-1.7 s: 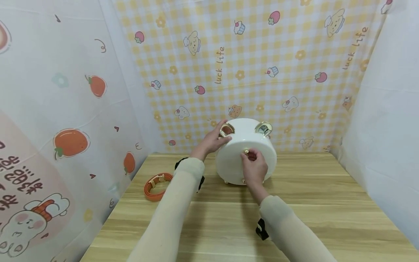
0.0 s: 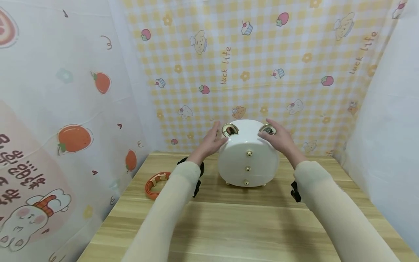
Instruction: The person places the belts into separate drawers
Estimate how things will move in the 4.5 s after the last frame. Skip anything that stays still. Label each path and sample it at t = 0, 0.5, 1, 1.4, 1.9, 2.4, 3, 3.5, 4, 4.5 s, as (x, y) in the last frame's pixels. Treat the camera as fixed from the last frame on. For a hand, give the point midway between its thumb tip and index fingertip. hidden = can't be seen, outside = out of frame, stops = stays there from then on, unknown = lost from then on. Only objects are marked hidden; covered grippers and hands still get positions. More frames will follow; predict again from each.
left hand: (221, 128) (213, 138) (220, 154) (234, 166) (244, 170) (247, 170) (249, 169) (250, 172) (250, 177) (251, 183)

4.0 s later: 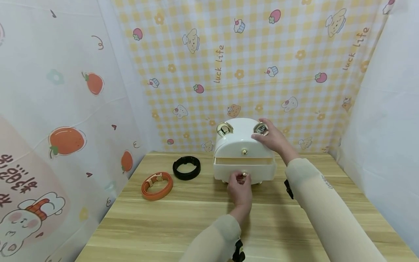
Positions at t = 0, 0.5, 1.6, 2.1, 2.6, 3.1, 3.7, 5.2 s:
white rectangular middle drawer with gold knob: (244, 170) (245, 173) (246, 177) stops
left hand: (245, 175) (246, 181) (247, 189) (248, 192) (247, 192) (247, 194) (233, 183) (163, 158)

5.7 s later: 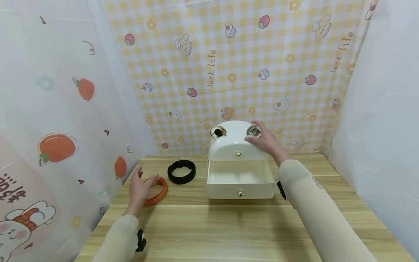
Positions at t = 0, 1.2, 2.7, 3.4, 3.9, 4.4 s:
coiled orange belt: (154, 191) (151, 191) (151, 190) (146, 188) (151, 176) (164, 166)
left hand: (145, 170) (139, 193) (142, 196) (137, 192) (143, 180) (153, 169)

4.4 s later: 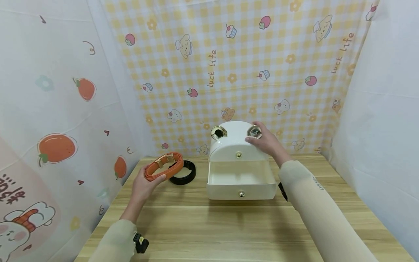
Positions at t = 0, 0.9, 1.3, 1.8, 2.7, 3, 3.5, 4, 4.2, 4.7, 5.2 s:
coiled orange belt: (164, 167) (181, 159) (193, 159) (208, 161) (227, 167) (232, 170) (235, 171) (238, 172) (239, 173) stops
left hand: (154, 170) (171, 162) (184, 162) (200, 163) (220, 168) (224, 169) (229, 170) (231, 171) (231, 171) (233, 170) (234, 170)

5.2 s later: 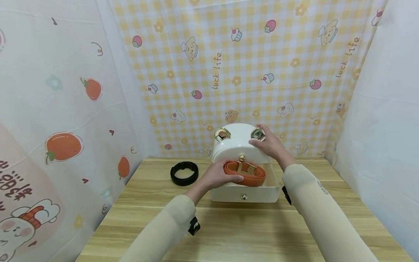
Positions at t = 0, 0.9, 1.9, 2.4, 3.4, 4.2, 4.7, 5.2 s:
coiled orange belt: (245, 173) (246, 174) (245, 175) (238, 177) stops
left hand: (238, 172) (240, 174) (241, 177) (238, 177) (236, 166) (238, 167) (242, 178) (243, 185)

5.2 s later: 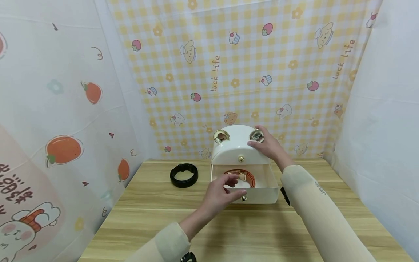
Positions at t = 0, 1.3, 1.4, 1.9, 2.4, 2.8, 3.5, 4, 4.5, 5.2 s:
white rectangular middle drawer with gold knob: (244, 188) (244, 188) (244, 188) (244, 188) (244, 188) (243, 187) (243, 185) (243, 183) (241, 178) (241, 175)
left hand: (242, 185) (242, 200) (241, 200) (242, 203) (243, 203) (243, 202) (244, 200) (244, 196) (241, 188) (241, 181)

